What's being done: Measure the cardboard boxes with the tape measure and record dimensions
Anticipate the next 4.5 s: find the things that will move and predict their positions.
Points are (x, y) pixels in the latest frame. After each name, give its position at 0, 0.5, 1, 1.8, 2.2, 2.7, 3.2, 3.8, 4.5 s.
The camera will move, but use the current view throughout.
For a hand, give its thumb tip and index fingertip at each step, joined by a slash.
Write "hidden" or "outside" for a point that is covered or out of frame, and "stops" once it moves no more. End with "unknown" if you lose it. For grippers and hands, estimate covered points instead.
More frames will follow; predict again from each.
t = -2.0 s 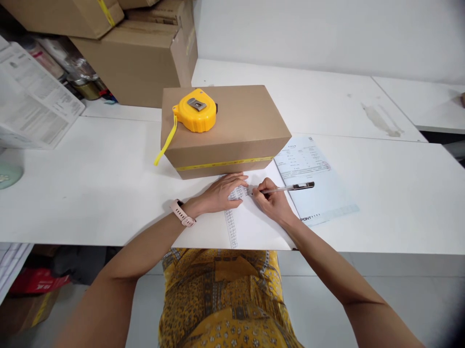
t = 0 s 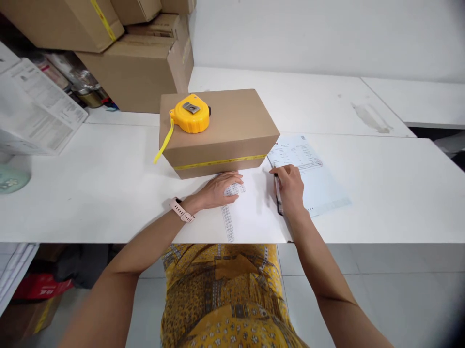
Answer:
yellow tape measure: (191, 113) (190, 114) (197, 109) (196, 203) (110, 116) (137, 118) (134, 116) (243, 194) (219, 207)
black and clear pen: (278, 192) (268, 195) stops
left hand: (236, 194)/(241, 186) (199, 125)/(180, 101) (216, 127)/(204, 100) (212, 220)/(207, 193) (106, 108)/(123, 105) (131, 99)/(149, 108) (128, 101)/(145, 102) (259, 194)/(257, 187) (230, 209)/(228, 189)
right hand: (278, 177)/(269, 174) (280, 176)/(272, 169) (279, 173)/(272, 171) (298, 175)/(294, 179) (279, 94)/(289, 104) (254, 104)/(257, 115) (257, 101)/(267, 112) (215, 79)/(223, 94) unknown

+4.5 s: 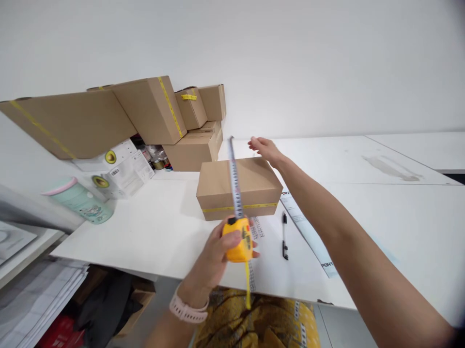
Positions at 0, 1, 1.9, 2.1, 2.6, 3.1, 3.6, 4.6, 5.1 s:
yellow tape measure: (238, 239) (240, 237) (263, 256) (263, 256) (249, 282) (248, 280) (258, 289) (226, 169) (224, 171)
cardboard box with yellow tape stripe: (239, 188) (244, 173) (244, 173) (243, 173) (243, 192) (239, 185) stops
black and clear pen: (284, 236) (284, 236) (284, 236) (284, 236) (284, 236) (284, 236) (284, 236) (283, 240) (317, 257)
left hand: (243, 230)/(244, 221) (247, 236)/(241, 217) (277, 257)/(267, 238) (275, 259)/(266, 240) (255, 298)/(250, 258) (257, 302)/(251, 262) (265, 314)/(264, 264) (230, 176)/(230, 159) (250, 263)/(260, 230)

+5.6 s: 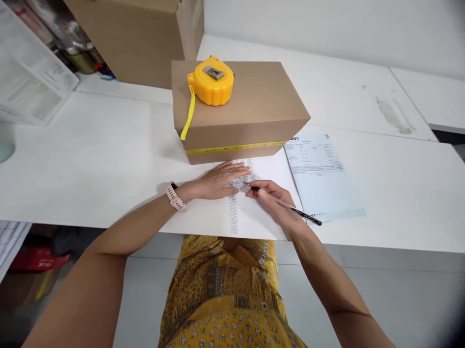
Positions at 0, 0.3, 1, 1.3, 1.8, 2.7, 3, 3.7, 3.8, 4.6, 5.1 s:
black and clear pen: (283, 203) (280, 189) (280, 195) (280, 193) (275, 195) stops
left hand: (238, 191)/(252, 174) (233, 183)/(250, 171) (235, 185)/(251, 173) (233, 186)/(253, 174) stops
right hand: (259, 188)/(252, 189) (242, 185)/(247, 188) stops

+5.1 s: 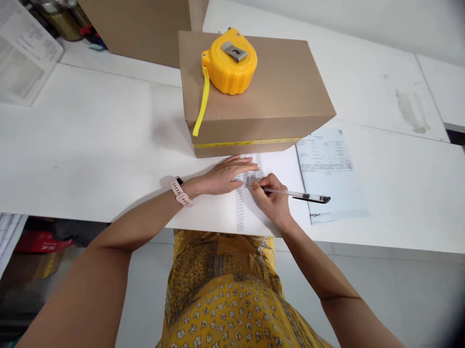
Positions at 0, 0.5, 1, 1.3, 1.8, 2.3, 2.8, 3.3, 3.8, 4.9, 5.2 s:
yellow tape measure: (232, 63) (232, 63) (232, 63) (232, 63) (232, 63) (232, 63) (238, 60) (294, 144) (212, 47) (136, 52) (195, 179)
black and clear pen: (290, 193) (291, 193) (292, 193) (293, 192) (303, 195) (290, 207) (358, 265) stops
left hand: (237, 181)/(259, 170) (237, 180)/(258, 170) (236, 181)/(259, 171) (237, 181)/(259, 171) (238, 181)/(259, 170) (248, 178)/(253, 176) (251, 85)/(240, 27) (333, 120)/(297, 112) outside/(236, 35) (132, 30)/(158, 46) (213, 196)/(223, 150)
right hand: (253, 183)/(260, 191) (255, 183)/(262, 191) (256, 183)/(263, 191) (255, 183)/(263, 190) (263, 179)/(270, 187) (291, 181)/(281, 164) (292, 174)/(289, 163) (355, 115)/(298, 147) (393, 7)/(372, 54) (310, 71)/(314, 85) (331, 14)/(330, 40)

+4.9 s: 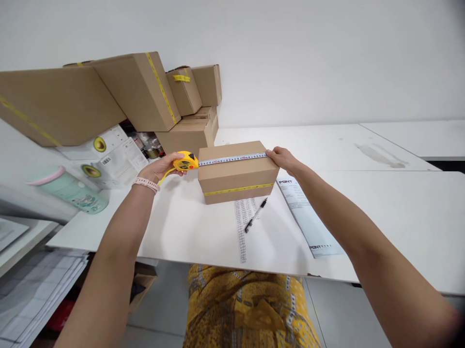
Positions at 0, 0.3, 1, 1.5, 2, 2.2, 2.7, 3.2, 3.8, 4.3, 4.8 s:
yellow tape measure: (186, 161) (204, 204) (255, 197) (256, 197) (257, 197) (256, 198) (199, 202) (211, 173) (242, 210) (245, 214) (243, 245)
cardboard box with yellow tape stripe: (238, 172) (238, 172) (238, 172) (238, 172) (238, 172) (238, 172) (236, 171) (243, 155) (240, 156) (240, 156) (240, 167)
left hand: (186, 157)/(194, 157) (210, 207)/(219, 192) (255, 181)/(258, 187) (257, 182)/(261, 188) (259, 184)/(261, 190) (258, 185)/(262, 192) (203, 198)/(197, 192) (219, 169)/(215, 162) (249, 203)/(248, 201) (253, 211)/(247, 202) (251, 255)/(245, 226)
right hand: (265, 152)/(271, 157) (260, 136)/(264, 143) (240, 142)/(237, 144) (241, 142)/(236, 146) (241, 143)/(239, 147) (240, 140)/(239, 143) (274, 159)/(268, 154) (264, 126)/(266, 136) (260, 131)/(247, 127) (257, 130)/(246, 129) (254, 147)/(257, 144)

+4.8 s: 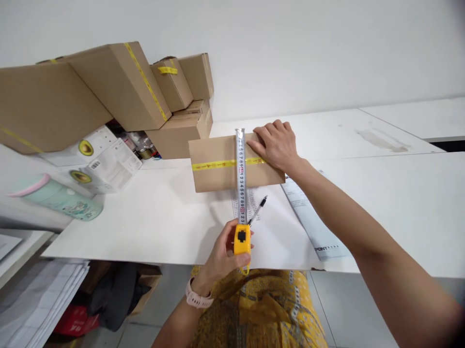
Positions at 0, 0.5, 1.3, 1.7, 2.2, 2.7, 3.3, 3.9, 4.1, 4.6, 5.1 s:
yellow tape measure: (243, 244) (257, 276) (209, 187) (217, 156) stops
black and clear pen: (256, 211) (256, 211) (259, 220) (281, 233) (306, 234) (285, 215) stops
left hand: (251, 255)/(244, 223) (268, 306)/(262, 255) (225, 210)/(201, 173) (219, 165)/(219, 149) (253, 237)/(257, 211) (255, 235)/(260, 210) (250, 219)/(259, 211) stops
right hand: (249, 140)/(252, 137) (311, 157)/(295, 147) (264, 215)/(262, 216) (276, 226)/(273, 225) (293, 225)/(289, 233) (259, 217)/(262, 220) (257, 215)/(265, 222) stops

